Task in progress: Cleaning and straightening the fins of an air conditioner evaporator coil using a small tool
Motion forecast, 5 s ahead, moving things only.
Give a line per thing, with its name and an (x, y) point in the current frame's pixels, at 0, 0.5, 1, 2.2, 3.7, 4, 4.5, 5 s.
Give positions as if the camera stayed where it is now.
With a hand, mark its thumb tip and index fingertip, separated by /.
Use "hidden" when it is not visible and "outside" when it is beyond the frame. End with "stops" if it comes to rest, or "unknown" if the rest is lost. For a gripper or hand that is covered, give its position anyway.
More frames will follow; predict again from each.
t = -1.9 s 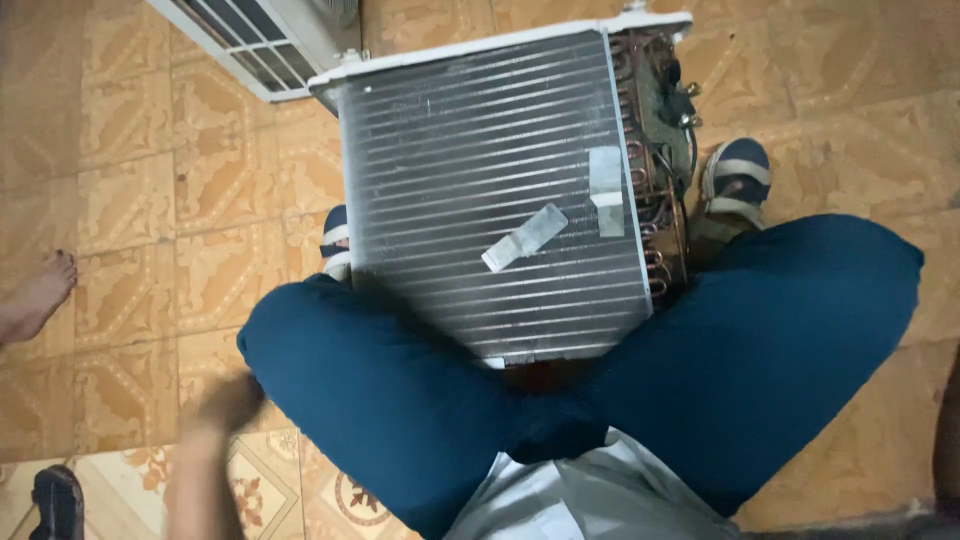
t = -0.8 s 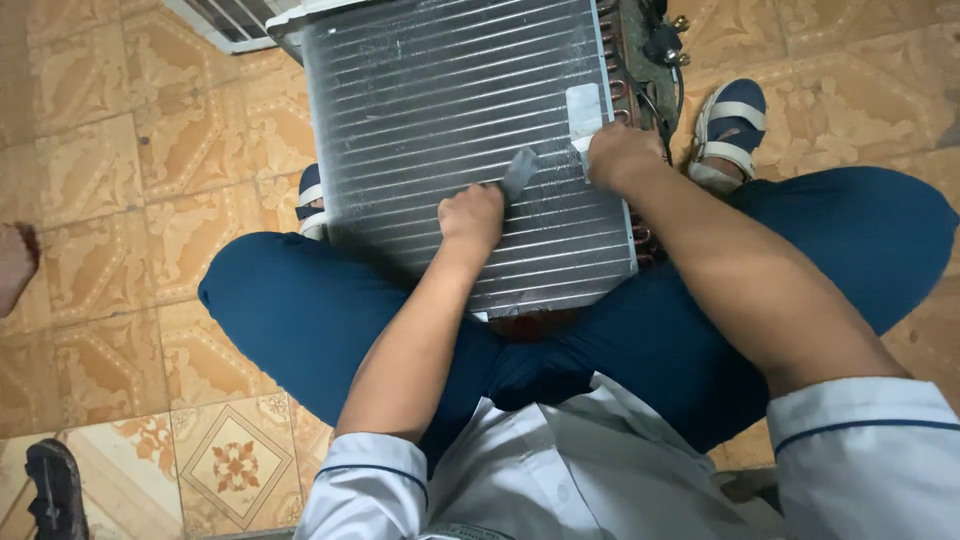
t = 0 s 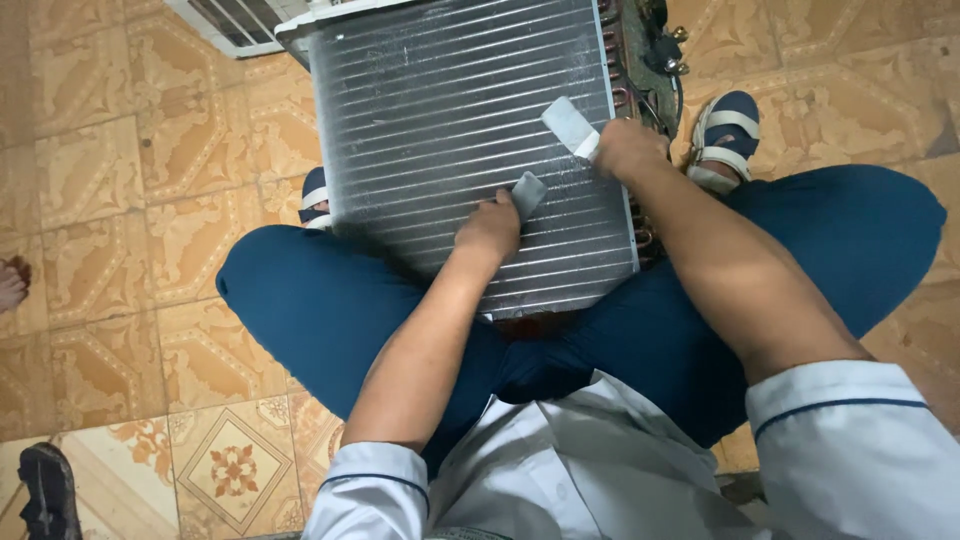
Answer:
narrow flat metal fin tool: (519, 201) (521, 223) (520, 232) (524, 210) stops
wide bent metal fin tool: (581, 137) (566, 143) (554, 224) (579, 189) (569, 185) (577, 179) (571, 185) (567, 187)
left hand: (498, 220)/(497, 199) (503, 254)/(500, 244) (512, 258)/(496, 232) (513, 236)/(507, 227) stops
right hand: (607, 158)/(615, 150) (580, 182)/(589, 175) (570, 230)/(566, 217) (608, 202)/(601, 195) (599, 203)/(594, 203) (610, 196)/(604, 198) (601, 190)/(596, 194) (594, 197)/(590, 202)

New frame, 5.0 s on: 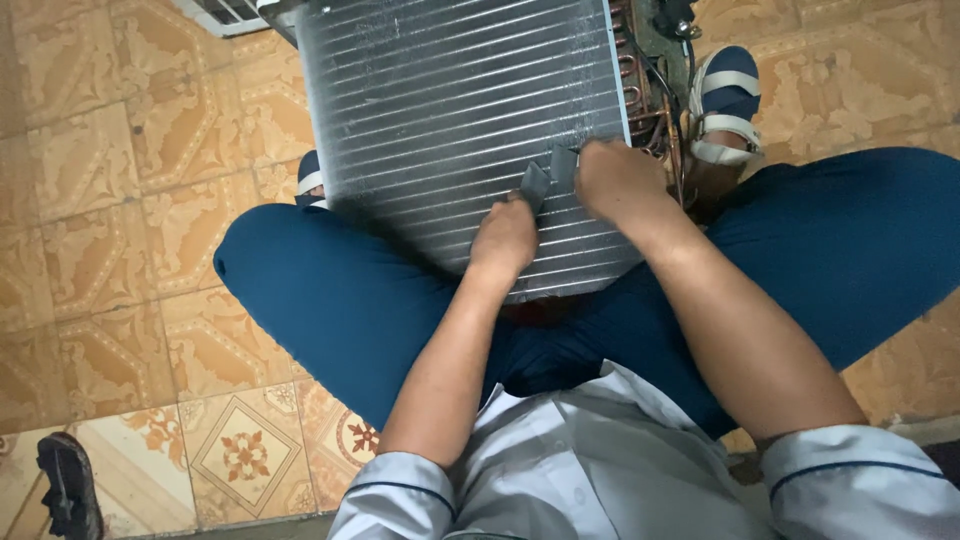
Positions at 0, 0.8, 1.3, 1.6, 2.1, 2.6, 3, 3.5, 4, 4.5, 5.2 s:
narrow flat metal fin tool: (530, 192) (533, 192) (537, 192) (536, 191) (526, 188) (531, 187) (529, 188) (531, 187) (516, 175) (527, 183) (529, 190)
left hand: (520, 224)/(509, 206) (528, 219)/(519, 209) (530, 220)/(526, 209) (524, 219)/(524, 203) (517, 217)/(512, 203) (518, 217)/(515, 207) (517, 218)/(514, 206) (523, 218)/(518, 205) (510, 215)/(501, 186) (515, 221)/(508, 193) (517, 227)/(510, 198)
right hand: (601, 178)/(596, 183) (593, 187)/(588, 192) (580, 187)/(581, 192) (583, 188)/(582, 195) (602, 172)/(600, 179) (601, 170)/(597, 181) (600, 176)/(594, 190) (585, 182)/(584, 193) (597, 163)/(602, 168) (613, 172)/(608, 173) (595, 171)/(589, 170)

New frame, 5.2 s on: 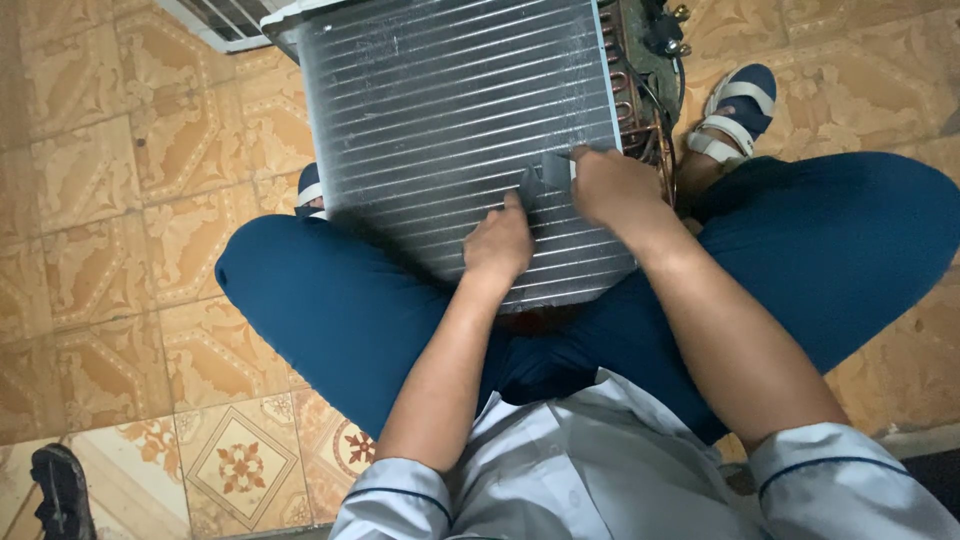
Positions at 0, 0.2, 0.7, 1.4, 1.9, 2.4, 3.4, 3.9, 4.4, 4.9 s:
right hand: (590, 178)/(584, 177) (594, 180)/(584, 178) (592, 182)/(588, 177) (589, 184)/(587, 190) (583, 194)/(590, 194) (583, 194)/(588, 196) (590, 185)/(590, 192) (591, 197)/(586, 198) (579, 191)/(582, 197) (582, 197)/(584, 199)

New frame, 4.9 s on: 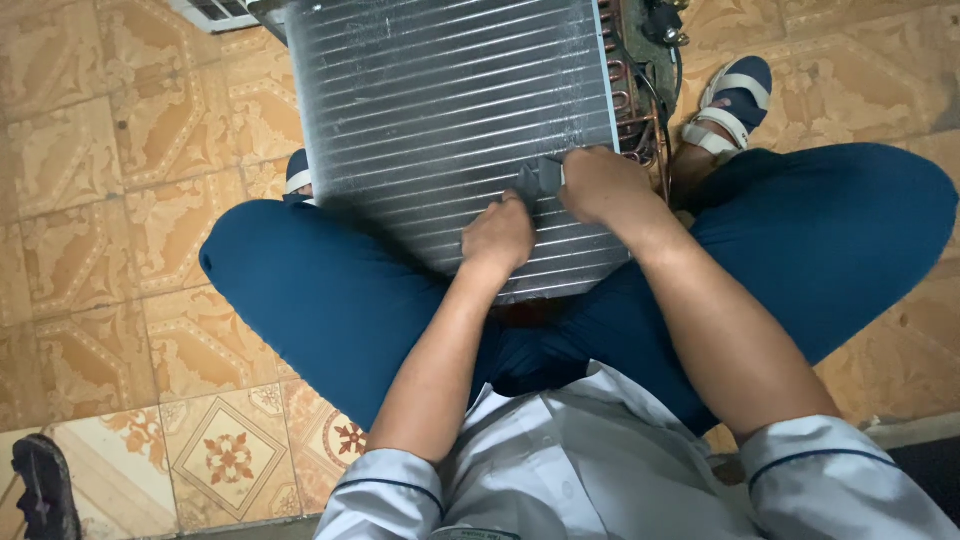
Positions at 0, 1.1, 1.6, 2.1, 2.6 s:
narrow flat metal fin tool: (523, 193) (514, 187) (503, 203) stops
wide bent metal fin tool: (558, 177) (566, 134) (554, 157) (550, 152) (546, 148)
left hand: (514, 223)/(506, 210) (505, 220)/(498, 203) (501, 226)/(487, 217) (500, 256)/(481, 212) (489, 250)/(478, 206)
right hand: (578, 189)/(581, 191) (598, 166)/(589, 151) (581, 171)/(587, 156) (582, 163)/(574, 149) (576, 147)/(575, 134)

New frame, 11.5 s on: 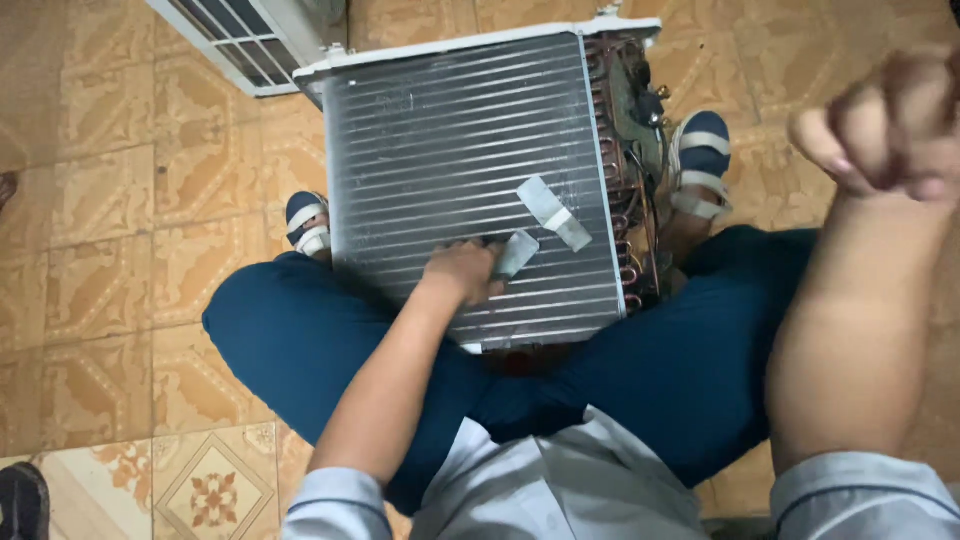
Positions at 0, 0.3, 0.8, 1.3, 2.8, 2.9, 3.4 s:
narrow flat metal fin tool: (506, 261) (501, 260) (504, 263) (499, 257) (502, 231) (506, 225) (523, 225)
wide bent metal fin tool: (554, 213) (554, 213) (548, 210) (542, 216) (583, 201) (579, 196) (569, 209)
left hand: (496, 280)/(498, 244) (483, 264)/(478, 253) (480, 263)/(479, 260) (477, 255)/(481, 249) (487, 245)/(491, 239) (489, 245)/(492, 233) (503, 264)/(508, 219)
right hand: outside (862, 32)/(718, 94) (553, 233)/(582, 219) (555, 237)/(572, 226) (594, 212)/(607, 197) (600, 215)/(609, 205) (591, 217)/(604, 214)

